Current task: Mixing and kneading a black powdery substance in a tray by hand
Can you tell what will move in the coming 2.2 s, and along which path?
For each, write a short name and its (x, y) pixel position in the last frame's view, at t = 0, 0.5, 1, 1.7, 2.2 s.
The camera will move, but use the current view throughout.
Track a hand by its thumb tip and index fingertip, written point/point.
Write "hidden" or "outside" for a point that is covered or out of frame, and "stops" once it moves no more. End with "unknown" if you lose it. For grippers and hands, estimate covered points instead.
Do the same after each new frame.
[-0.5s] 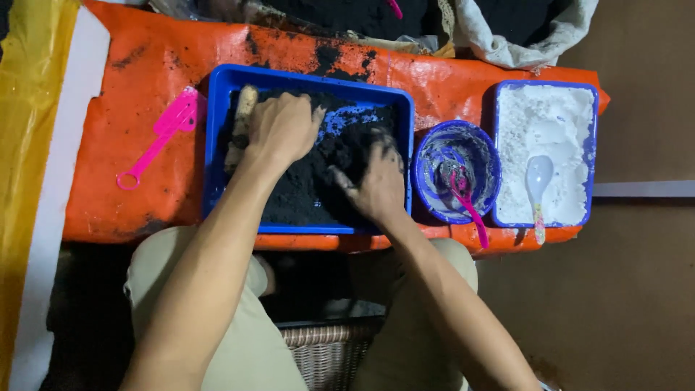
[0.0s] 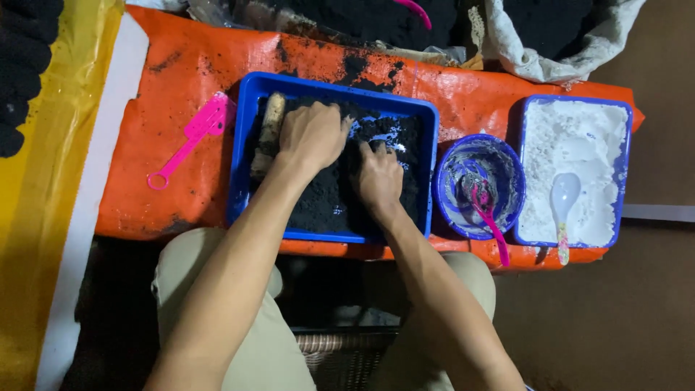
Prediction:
black powdery mixture: (342, 174) (356, 173) (361, 169) (371, 170) (375, 173)
left hand: (347, 123)/(334, 121) (347, 124)/(333, 119) (396, 162)/(394, 140) (381, 168)/(384, 162) (394, 168)/(393, 152)
right hand: (353, 170)/(361, 146) (389, 178)/(387, 143) (378, 186)/(392, 143) (412, 160)/(406, 156) (418, 155)/(414, 151)

